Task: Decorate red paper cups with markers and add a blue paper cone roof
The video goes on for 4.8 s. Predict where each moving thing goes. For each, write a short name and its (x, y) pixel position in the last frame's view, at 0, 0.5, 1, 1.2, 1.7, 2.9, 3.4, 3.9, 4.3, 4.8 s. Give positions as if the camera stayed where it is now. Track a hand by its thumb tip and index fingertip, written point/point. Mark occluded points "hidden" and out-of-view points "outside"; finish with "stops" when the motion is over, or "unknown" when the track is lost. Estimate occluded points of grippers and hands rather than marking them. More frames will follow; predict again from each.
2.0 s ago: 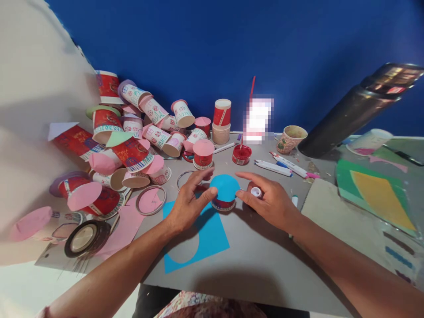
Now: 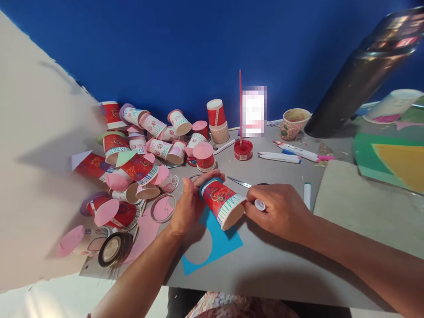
red paper cup with blue cone roof: (222, 202) (223, 202) (223, 201) (223, 199) (217, 187) (52, 212) (87, 205) (95, 197) stops
white glue stick: (260, 205) (259, 204) (259, 202) (260, 200) (255, 194) hidden hidden (271, 163) (270, 165) (279, 157)
left hand: (186, 174)/(221, 173) (190, 178)/(222, 176) (192, 179)/(222, 173) (192, 175)/(212, 170) (218, 192)/(209, 170) (72, 210)/(19, 210) (92, 202)/(52, 200) (160, 241)/(159, 223) (202, 257)/(206, 236) (230, 245)/(228, 220)
right hand: (248, 199)/(253, 208) (249, 199)/(251, 206) (248, 198)/(251, 205) (248, 196)/(252, 203) (247, 190)/(245, 190) unknown

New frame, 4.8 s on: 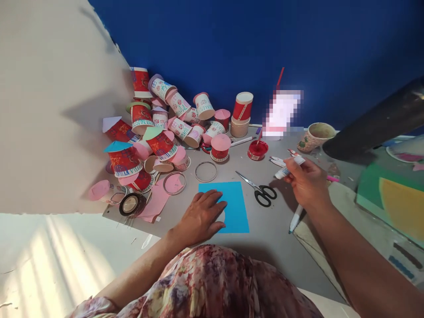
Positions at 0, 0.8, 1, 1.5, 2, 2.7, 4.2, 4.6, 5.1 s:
white glue stick: (290, 167) (284, 163) (278, 165) (268, 168) (263, 173) stops
red paper cup with white rim: (243, 106) (243, 106) (243, 106) (243, 106) (243, 106) (243, 106) (246, 78) (291, 120) (264, 154)
left hand: (225, 225)/(227, 206) (211, 165)/(207, 146) (214, 166)/(213, 155) (208, 146)/(209, 137) (239, 121)/(235, 105) (235, 117)/(231, 114) (238, 125)/(235, 120) (248, 109)/(255, 108) (255, 159)/(263, 159)
right hand: (284, 159)/(283, 163) (279, 161)/(275, 160) (275, 163)/(273, 163) (272, 168)/(269, 168) (267, 173)/(267, 172) (247, 105)/(252, 97) (250, 67)/(259, 70) (308, 121)/(306, 112) (281, 174)/(279, 162)

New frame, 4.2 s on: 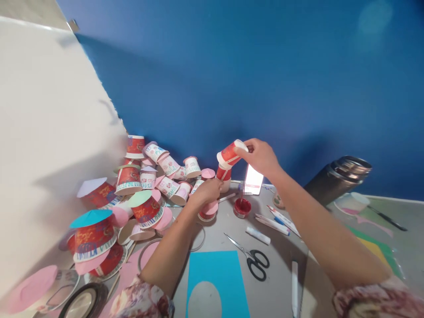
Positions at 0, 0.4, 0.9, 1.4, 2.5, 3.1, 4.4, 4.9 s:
red paper cup with white rim: (231, 155) (270, 192) (254, 224) (240, 253) (230, 246) (225, 243) stops
white marker with blue end: (272, 223) (272, 223) (272, 223) (272, 223) (272, 223) (274, 218) (315, 204) (268, 220)
left hand: (227, 186)/(224, 180) (238, 182)/(242, 178) (253, 234)/(257, 229) (258, 270)/(251, 243) (236, 240)/(234, 237) (225, 232)/(229, 229) (223, 229)/(234, 232) (224, 230)/(234, 232)
right hand: (234, 149)/(240, 150) (285, 197)/(281, 185) (276, 246)/(274, 236) (282, 249)/(278, 240) (285, 230)/(283, 232) (285, 229)/(284, 229) (323, 195)/(324, 201) (273, 207)/(271, 213)

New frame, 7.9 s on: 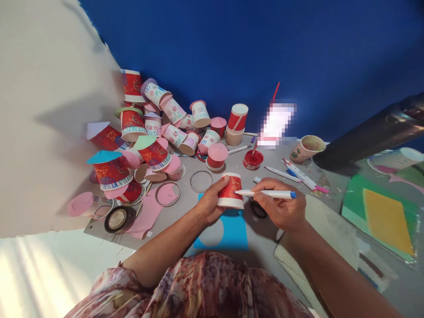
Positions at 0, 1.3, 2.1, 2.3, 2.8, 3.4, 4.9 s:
right hand: (254, 192)/(251, 195) (256, 196)/(254, 204) (254, 195)/(253, 201) (254, 193)/(253, 198) (254, 193)/(251, 199) (254, 193)/(251, 198) (259, 190)/(257, 197)

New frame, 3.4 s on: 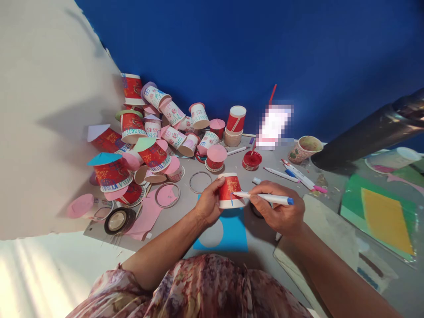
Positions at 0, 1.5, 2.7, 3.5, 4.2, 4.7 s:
right hand: (252, 193)/(249, 198) (257, 190)/(255, 196) (258, 190)/(260, 200) (256, 192)/(259, 203) (257, 191)/(260, 205) (258, 188)/(260, 199)

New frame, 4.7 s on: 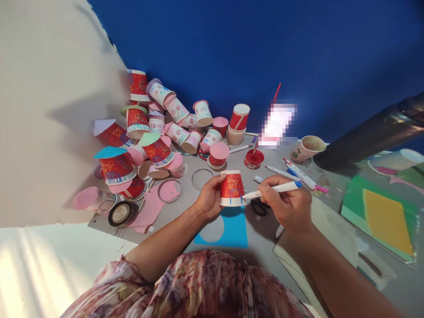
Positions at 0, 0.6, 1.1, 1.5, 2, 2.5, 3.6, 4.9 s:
white marker with blue end: (273, 189) (273, 189) (271, 191) (269, 193) (265, 197) (267, 196) (271, 191) (275, 190)
right hand: (260, 184)/(261, 195) (261, 184)/(260, 192) (258, 186)/(258, 196) (257, 188)/(257, 197) (253, 193)/(254, 203) (254, 192)/(254, 203) (259, 186)/(259, 195) (261, 183)/(263, 194)

